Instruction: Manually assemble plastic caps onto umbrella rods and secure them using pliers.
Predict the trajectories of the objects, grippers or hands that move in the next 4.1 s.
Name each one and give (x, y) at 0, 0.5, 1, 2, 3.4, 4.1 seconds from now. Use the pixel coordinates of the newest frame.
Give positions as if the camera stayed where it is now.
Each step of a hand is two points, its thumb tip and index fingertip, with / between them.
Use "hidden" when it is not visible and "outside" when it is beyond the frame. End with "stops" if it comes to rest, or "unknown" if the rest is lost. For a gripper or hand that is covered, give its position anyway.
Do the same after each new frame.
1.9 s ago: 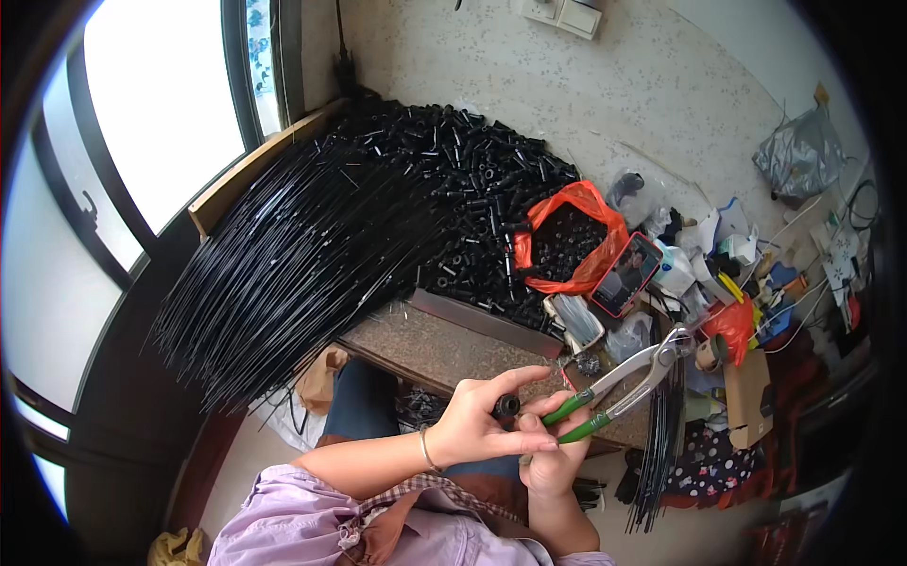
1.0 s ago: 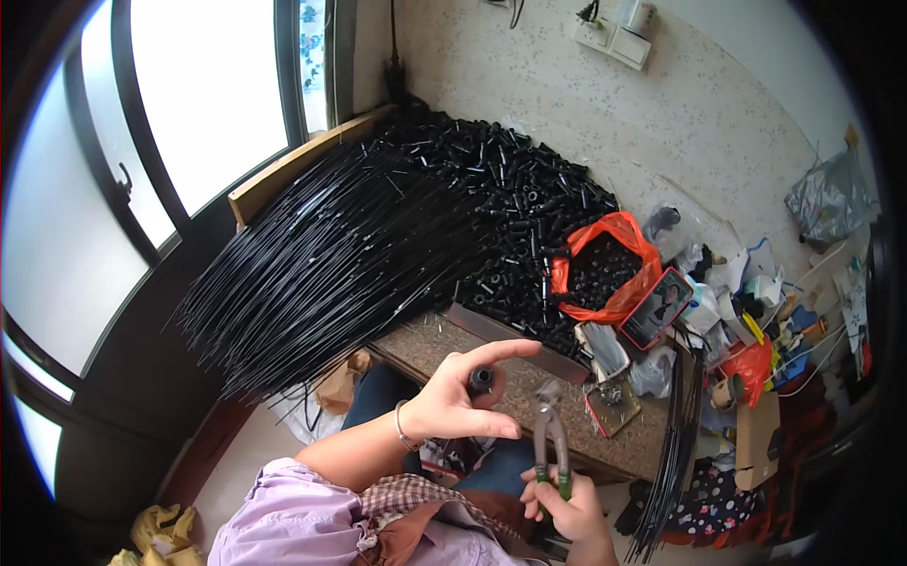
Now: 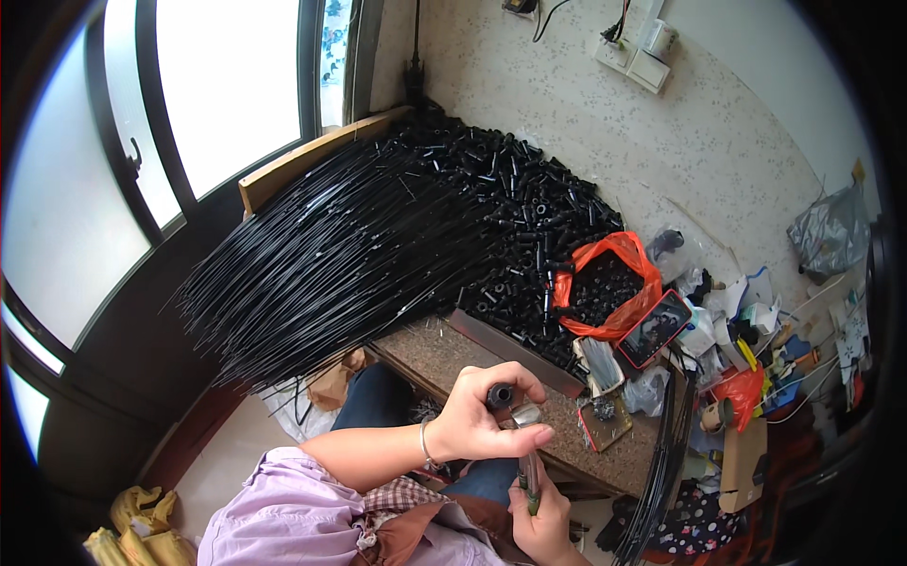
green-handled pliers: (529, 464) (558, 417) (572, 417) (586, 431) stops
black umbrella frame with cap: (500, 396) (490, 395) (535, 405) hidden hidden hidden
left hand: (547, 437)/(538, 400) (530, 404)/(531, 384) (466, 294)/(514, 281) (490, 410)/(505, 405) (350, 259)/(339, 248) (331, 231)/(307, 229)
right hand: (514, 489)/(532, 457) (545, 445)/(566, 438) (518, 462)/(556, 427) (711, 470)/(720, 453) outside (542, 432)/(546, 414)

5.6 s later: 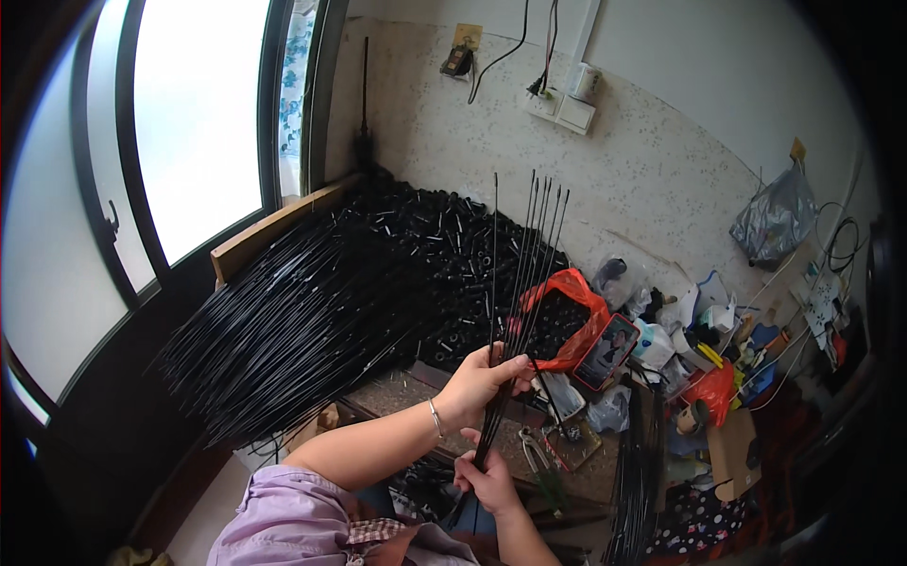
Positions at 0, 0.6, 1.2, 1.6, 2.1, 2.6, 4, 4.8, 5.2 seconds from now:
bundle of black umbrella ribs: (513, 344) (544, 348) (510, 364) (535, 390) (527, 387) (517, 384) (480, 433) (480, 414) (492, 401)
single black umbrella rib: hidden (385, 340) (424, 368) (424, 368) hidden hidden hidden hidden hidden
left hand: (524, 353)/(522, 360) (364, 362)/(357, 360) (514, 368)/(523, 374) (487, 421)/(464, 413) (355, 362)/(358, 346) (513, 419)/(520, 413) (454, 485)/(481, 481) (468, 477)/(487, 465) (497, 466)/(510, 460)
right hand: (457, 461)/(467, 434) (526, 433)/(519, 415) (496, 444)/(512, 419) (508, 473)/(500, 464) unknown

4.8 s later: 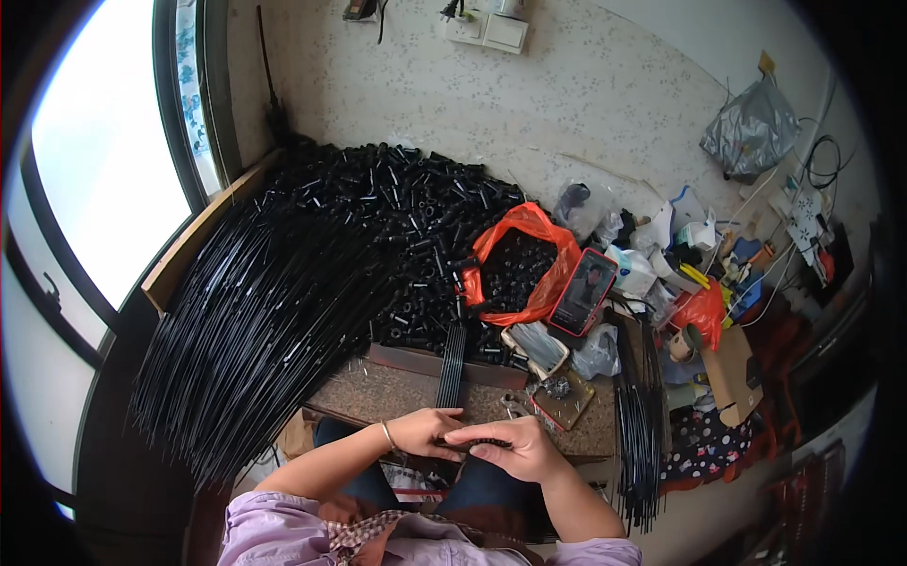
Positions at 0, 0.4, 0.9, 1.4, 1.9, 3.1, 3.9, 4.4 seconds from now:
bundle of black umbrella ribs: (449, 396) (456, 387) (461, 375) (447, 384) (447, 393) (449, 404) (439, 407) (438, 414)
thin metal wire: hidden hidden hidden (515, 373) (502, 424) hidden hidden hidden
left hand: (454, 461)/(472, 444) (477, 461)/(491, 449) (478, 447)/(499, 431) (486, 428)/(497, 414) (491, 439)/(499, 424) (460, 456)/(473, 410) (424, 454)/(448, 423) (426, 464)/(446, 423)
right hand: (472, 452)/(459, 430) (537, 344)/(541, 343) (535, 354)/(539, 352) (526, 385)/(523, 378) (522, 438)/(515, 424) (498, 444)/(485, 439) (537, 348)/(539, 350) (493, 370)/(487, 366)

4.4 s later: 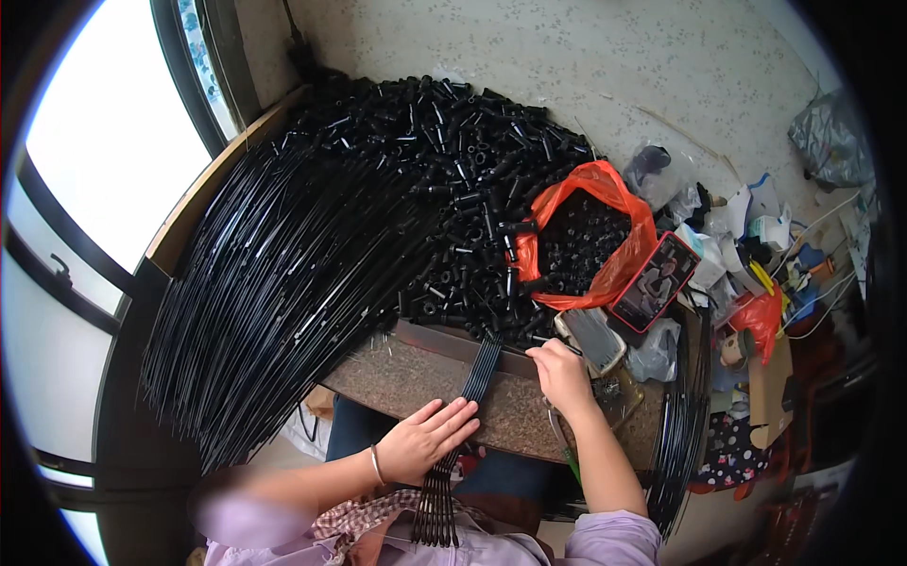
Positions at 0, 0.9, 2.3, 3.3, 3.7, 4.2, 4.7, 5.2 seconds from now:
bundle of black umbrella ribs: (468, 405) (469, 404) (471, 401) (469, 408) (470, 408) (472, 408) (474, 409) (463, 494)
thin metal wire: (519, 350) (513, 345) (520, 352) (504, 351) (518, 350) (499, 344) hidden hidden
right hand: (537, 359)/(531, 353) (536, 354)/(524, 346) (540, 363)/(532, 355) (528, 356)/(525, 350) (536, 358)/(530, 354) (515, 352)/(516, 344) (509, 381)/(508, 342) outside

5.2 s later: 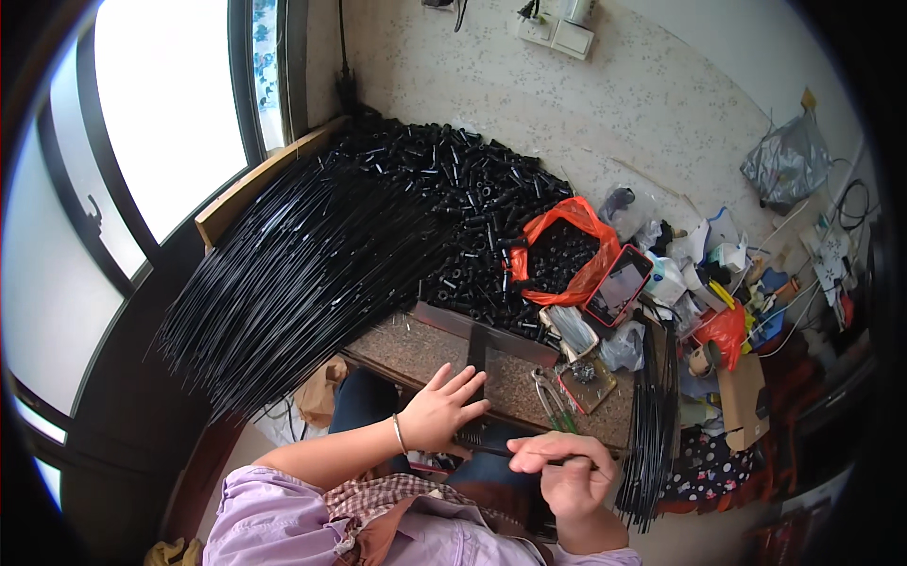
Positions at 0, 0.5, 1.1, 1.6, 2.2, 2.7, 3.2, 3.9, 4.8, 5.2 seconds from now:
bundle of black umbrella ribs: (475, 417) (519, 279) (598, 358) (470, 439) (479, 428) (460, 449) (457, 467) (447, 471) (448, 464) (449, 464)
long black plastic runner sleeve: hidden hidden hidden hidden hidden hidden (421, 354) (433, 385) (425, 379) (425, 394)
left hand: (471, 452)/(487, 402) (497, 363)/(492, 370) (526, 438)/(541, 416) (501, 399)/(525, 394) (502, 238)/(496, 223) (423, 235)/(419, 234) (445, 364)/(439, 363) (455, 404)/(461, 392) (453, 402)/(457, 390) (458, 413)/(463, 393)
right hand: (574, 460)/(541, 449) (528, 432)/(503, 395) (608, 354)/(586, 339) (483, 396)/(473, 388) (500, 389)/(492, 388) (484, 393)/(477, 390) (492, 407)/(487, 403) (477, 411)/(483, 407) stops

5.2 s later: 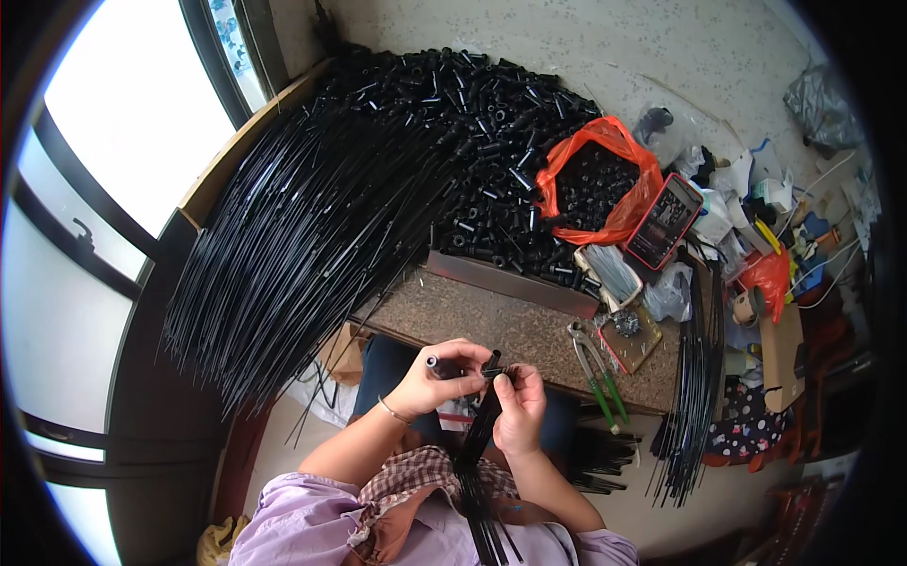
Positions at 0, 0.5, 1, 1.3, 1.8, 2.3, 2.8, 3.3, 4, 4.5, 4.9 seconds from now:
bundle of black umbrella ribs: (473, 446) (477, 441) (474, 442) (479, 441) (476, 452) (474, 444) (476, 453) (470, 458) (479, 477) (504, 418) (477, 416)
long black plastic runner sleeve: (442, 368) (470, 372) (450, 360) (463, 330) (509, 340) (505, 344) (502, 364) (526, 375) (519, 440) (560, 352) (505, 380)
left hand: (482, 387)/(487, 363) (491, 379)/(492, 358) (475, 384)/(474, 373) (482, 359)/(497, 343) (507, 361)/(513, 343) (513, 364)/(494, 342) (503, 384)/(500, 366) (497, 404)/(501, 393) (488, 444)/(492, 428) (499, 440)/(526, 347) (499, 417)/(500, 385)
right hand: (501, 378)/(508, 369) (501, 380)/(503, 378) (494, 389)/(472, 383) (494, 395)/(479, 387) (503, 390)/(499, 392) (499, 388)/(492, 384) (501, 406)/(487, 390) (517, 408)/(498, 380) (505, 448)/(492, 431) (527, 392)/(531, 377) (487, 411)/(494, 400)

